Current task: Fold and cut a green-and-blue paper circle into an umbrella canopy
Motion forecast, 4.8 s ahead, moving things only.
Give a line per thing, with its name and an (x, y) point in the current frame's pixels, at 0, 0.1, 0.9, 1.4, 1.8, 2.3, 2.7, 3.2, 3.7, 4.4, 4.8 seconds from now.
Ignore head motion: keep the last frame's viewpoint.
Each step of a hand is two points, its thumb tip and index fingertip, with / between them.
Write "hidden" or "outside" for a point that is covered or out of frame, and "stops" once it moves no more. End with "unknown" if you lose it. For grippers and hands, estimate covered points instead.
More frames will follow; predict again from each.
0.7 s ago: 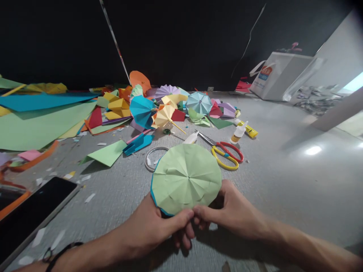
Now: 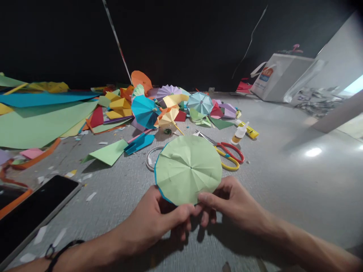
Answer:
green-and-blue paper circle: (189, 169) (187, 171) (192, 168) (192, 170) (190, 176) (194, 185) (192, 197) (192, 195) (195, 203) (196, 195) (195, 187)
left hand: (200, 205)/(191, 222) (200, 205)/(191, 224) (185, 186)/(175, 211) (186, 189)/(180, 227) (184, 187)/(176, 230) (184, 187)/(178, 224) (186, 186)/(191, 201) (187, 186)/(191, 197) (176, 205)/(189, 205) (171, 199)/(195, 199) (166, 175)/(178, 165)
right hand: (197, 196)/(194, 217) (197, 195)/(193, 217) (203, 188)/(196, 214) (209, 182)/(196, 212) (213, 178)/(207, 213) (217, 177)/(217, 206) (211, 183)/(215, 208) (212, 182)/(213, 206) (217, 201)/(205, 199) (220, 172)/(207, 165) (207, 181)/(206, 176)

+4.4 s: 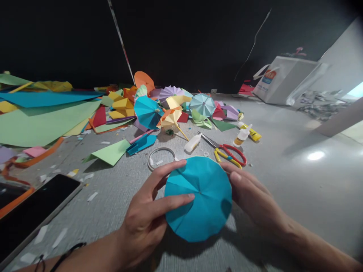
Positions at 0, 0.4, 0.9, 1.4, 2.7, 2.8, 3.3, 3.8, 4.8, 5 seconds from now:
green-and-blue paper circle: (199, 197) (197, 189) (202, 200) (196, 202) (195, 205) (195, 205) (198, 209) (183, 175) (193, 196) (193, 201)
left hand: (173, 202)/(198, 202) (168, 177)/(180, 166) (195, 193)/(196, 193) (202, 208)/(197, 215) (197, 198)/(195, 209) (195, 195)/(194, 208) (193, 190)/(190, 209) (178, 185)/(188, 175) (185, 189)/(184, 192) (186, 192)/(187, 193)
right hand: (223, 174)/(209, 167) (210, 183)/(208, 179) (208, 191)/(207, 181) (203, 197)/(206, 189) (206, 197)/(203, 190) (205, 197)/(203, 189) (209, 196)/(207, 196) (214, 194)/(196, 184) (212, 190)/(207, 175) (209, 191)/(207, 179)

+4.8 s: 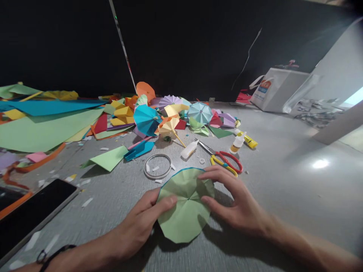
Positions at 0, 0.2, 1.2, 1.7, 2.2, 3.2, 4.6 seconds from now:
green-and-blue paper circle: (186, 203) (186, 208) (173, 179) (161, 199) (156, 217) (157, 224) (146, 261)
scissors with red and yellow handles: (220, 159) (220, 159) (221, 163) (238, 156) (216, 174) (215, 179) (220, 198)
left hand: (178, 196)/(179, 199) (179, 199)/(181, 200) (164, 170)/(163, 176) (158, 175)/(162, 179) (163, 187)/(167, 185) (167, 197)/(175, 193) (181, 235)/(186, 232)
right hand: (205, 197)/(200, 182) (202, 198)/(200, 185) (231, 173)/(230, 168) (225, 160)/(232, 160) (219, 175)/(221, 168) (220, 174)/(218, 172) (211, 183)/(219, 187)

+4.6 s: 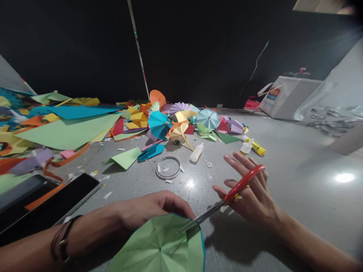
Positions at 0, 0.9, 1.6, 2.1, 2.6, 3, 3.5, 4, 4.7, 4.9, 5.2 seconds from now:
green-and-blue paper circle: (161, 248) (173, 228) (178, 209) (184, 218) (202, 220) (198, 203) (198, 205) (194, 221) (194, 216) (193, 215) (195, 213)
scissors with red and yellow handles: (227, 199) (232, 167) (227, 168) stops
left hand: (191, 228)/(195, 228) (189, 204)/(187, 200) (189, 188)/(183, 182) (193, 196)/(188, 197) (194, 201)/(196, 201) (185, 205)/(197, 206) (182, 213)/(195, 215) (187, 217)/(195, 215) (187, 210)/(192, 213) (193, 212)/(193, 213) (193, 219)/(195, 215)
right hand: (218, 186)/(226, 189) (229, 171)/(233, 161) (198, 214)/(201, 213) (192, 214)/(195, 212) (198, 205)/(204, 210) (201, 206)/(198, 207) (202, 216)/(196, 216) (198, 217)/(197, 218) (197, 219)/(194, 215) (198, 216)/(195, 210) (197, 217)/(194, 210)

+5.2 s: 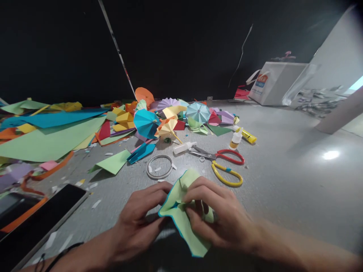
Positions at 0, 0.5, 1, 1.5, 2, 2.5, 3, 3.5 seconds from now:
green-and-blue paper circle: (184, 212) (186, 208) (188, 210) (187, 215) (184, 216) (182, 218) (177, 220) (183, 216)
left hand: (181, 219)/(184, 214) (175, 214)/(190, 216) (176, 214)/(189, 218) (176, 215)/(187, 223) (180, 217)/(181, 224) unknown

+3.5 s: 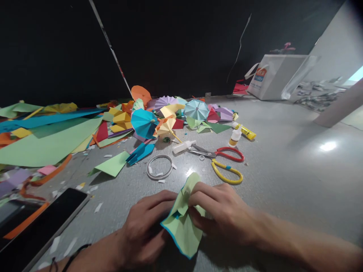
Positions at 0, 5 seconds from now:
scissors with red and yellow handles: (218, 158) (210, 178)
right hand: (193, 208)/(190, 211) (222, 172)/(210, 179)

